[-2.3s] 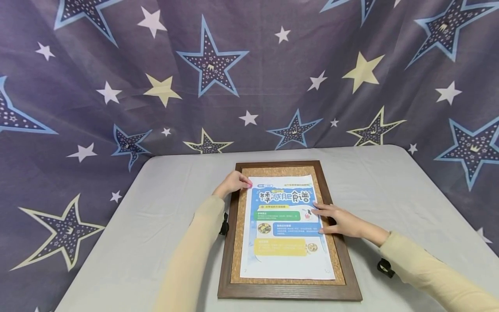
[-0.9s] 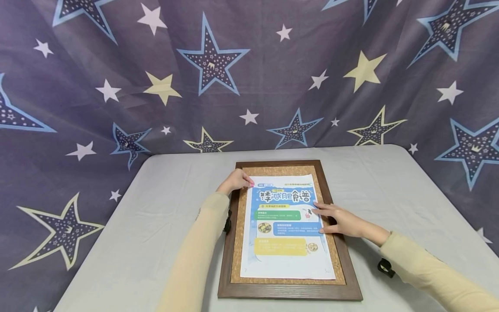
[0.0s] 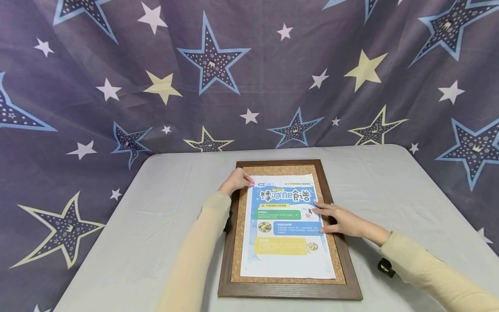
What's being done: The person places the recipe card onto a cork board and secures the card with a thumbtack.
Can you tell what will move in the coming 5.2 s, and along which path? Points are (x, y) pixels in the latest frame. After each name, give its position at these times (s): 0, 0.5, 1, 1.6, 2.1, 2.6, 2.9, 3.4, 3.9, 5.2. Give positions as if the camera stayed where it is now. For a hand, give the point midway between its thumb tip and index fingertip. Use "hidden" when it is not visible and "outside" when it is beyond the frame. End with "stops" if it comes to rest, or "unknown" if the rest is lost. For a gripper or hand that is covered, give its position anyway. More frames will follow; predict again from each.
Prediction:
left hand: (249, 184) (250, 184) (249, 184) (249, 184) (247, 183) (242, 185) (235, 186) (225, 189) (213, 192) (204, 199)

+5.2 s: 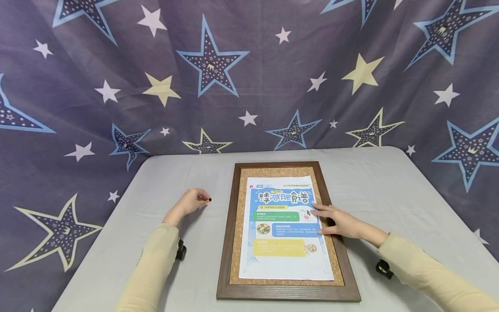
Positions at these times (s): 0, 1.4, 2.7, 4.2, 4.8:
orange thumbtack: hidden (206, 203) (221, 210) (267, 234) (284, 243)
left hand: (203, 200) (203, 202) (218, 208) (263, 232) (280, 241)

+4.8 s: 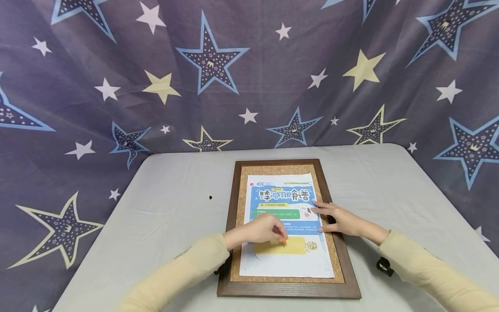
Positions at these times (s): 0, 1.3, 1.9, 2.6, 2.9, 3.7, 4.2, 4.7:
orange thumbtack: (285, 241) (318, 262) (323, 267) stops
left hand: (280, 239) (311, 260) (317, 265) stops

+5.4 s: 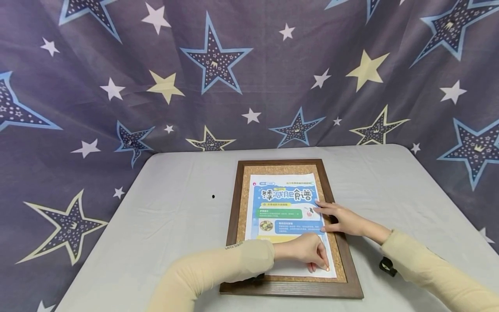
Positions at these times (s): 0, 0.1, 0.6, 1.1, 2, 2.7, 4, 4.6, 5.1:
left hand: (321, 266) (321, 266) (316, 263) (308, 251) (279, 221) (249, 201) (215, 196) (211, 195) (210, 195)

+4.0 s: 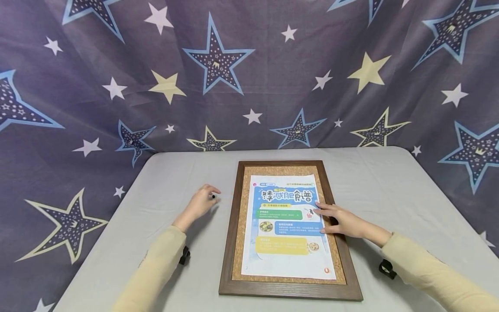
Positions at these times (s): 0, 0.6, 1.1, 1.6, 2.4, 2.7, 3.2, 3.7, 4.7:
black thumbtack: (214, 197) (214, 197) (213, 196) (214, 196) (213, 197) (213, 197) (213, 198) (217, 204) (230, 216)
left hand: (215, 196) (211, 195) (210, 195) (209, 195) (209, 196) (208, 196) (209, 198) (212, 202) (225, 215)

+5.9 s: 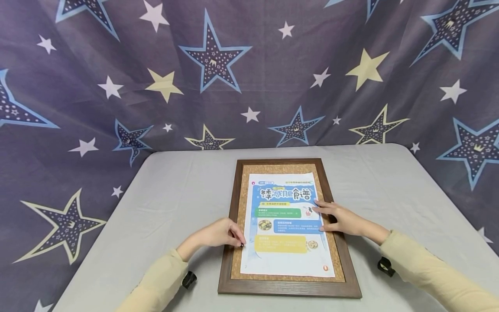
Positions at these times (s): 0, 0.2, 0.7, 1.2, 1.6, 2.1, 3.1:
black thumbtack: (242, 245) (242, 251) (244, 262) (244, 268) (244, 269) (245, 269) hidden
left hand: (238, 244) (238, 249) (240, 259) (240, 265) stops

